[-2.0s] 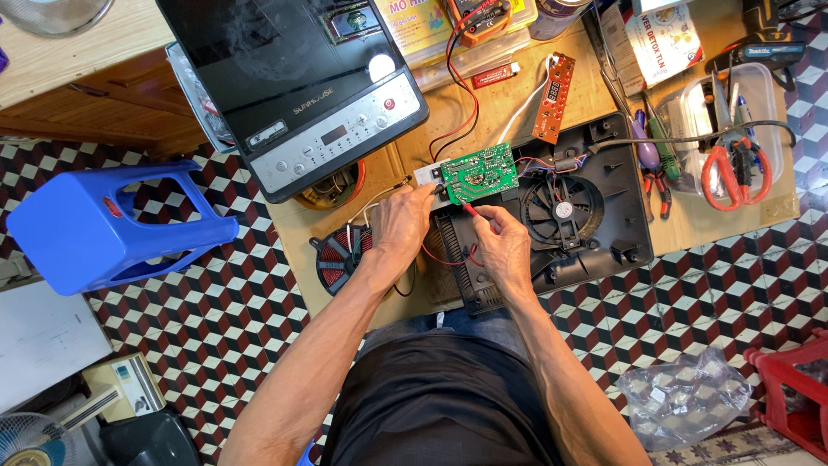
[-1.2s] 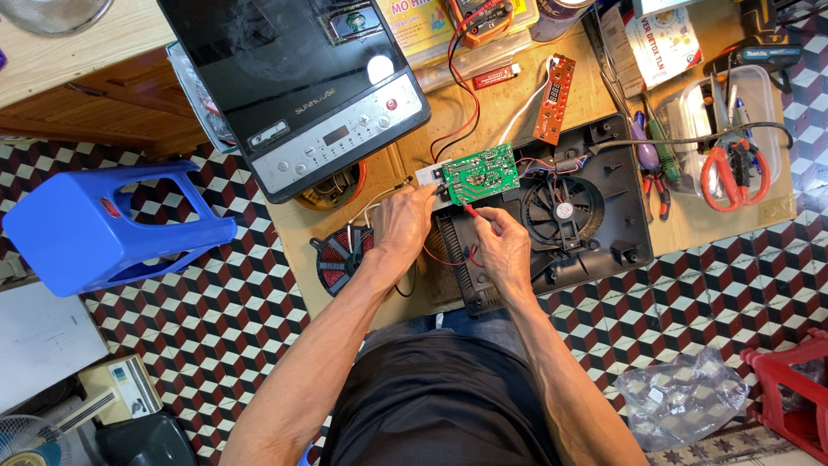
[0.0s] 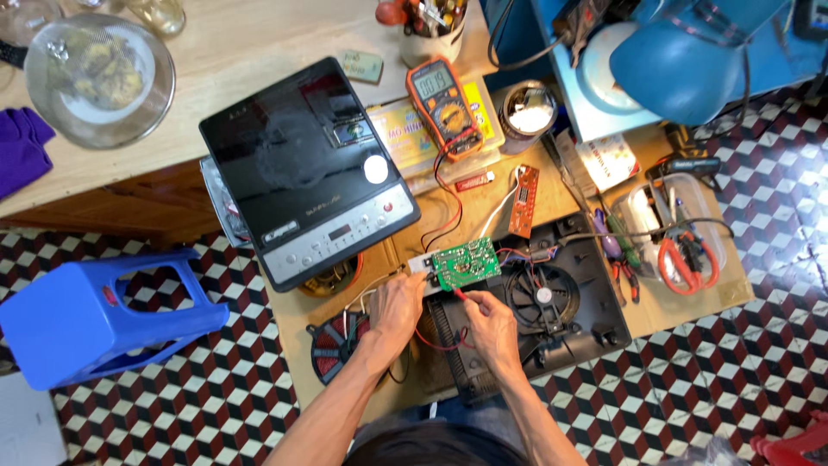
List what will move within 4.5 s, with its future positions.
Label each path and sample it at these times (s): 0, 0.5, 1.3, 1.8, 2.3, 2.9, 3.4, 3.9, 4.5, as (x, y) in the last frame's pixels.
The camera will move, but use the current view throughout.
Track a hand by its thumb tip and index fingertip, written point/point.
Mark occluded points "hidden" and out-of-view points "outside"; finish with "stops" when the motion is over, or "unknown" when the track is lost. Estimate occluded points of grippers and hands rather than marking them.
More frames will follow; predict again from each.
red multimeter probe: (463, 298) (463, 295) (464, 296) (463, 298) (498, 308) (467, 306) stops
right hand: (468, 300)/(467, 295) (469, 299)/(469, 293) (469, 299)/(469, 292) (468, 301)/(468, 295) (502, 319)/(488, 303) (467, 316)/(469, 299) (469, 311)/(468, 297) stops

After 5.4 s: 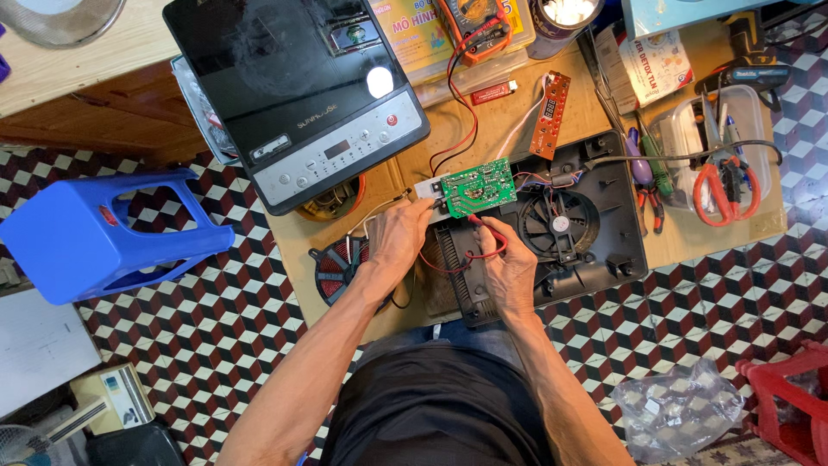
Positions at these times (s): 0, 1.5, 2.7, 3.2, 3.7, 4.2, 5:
right hand: (480, 233)/(482, 219) (489, 223)/(491, 211) stops

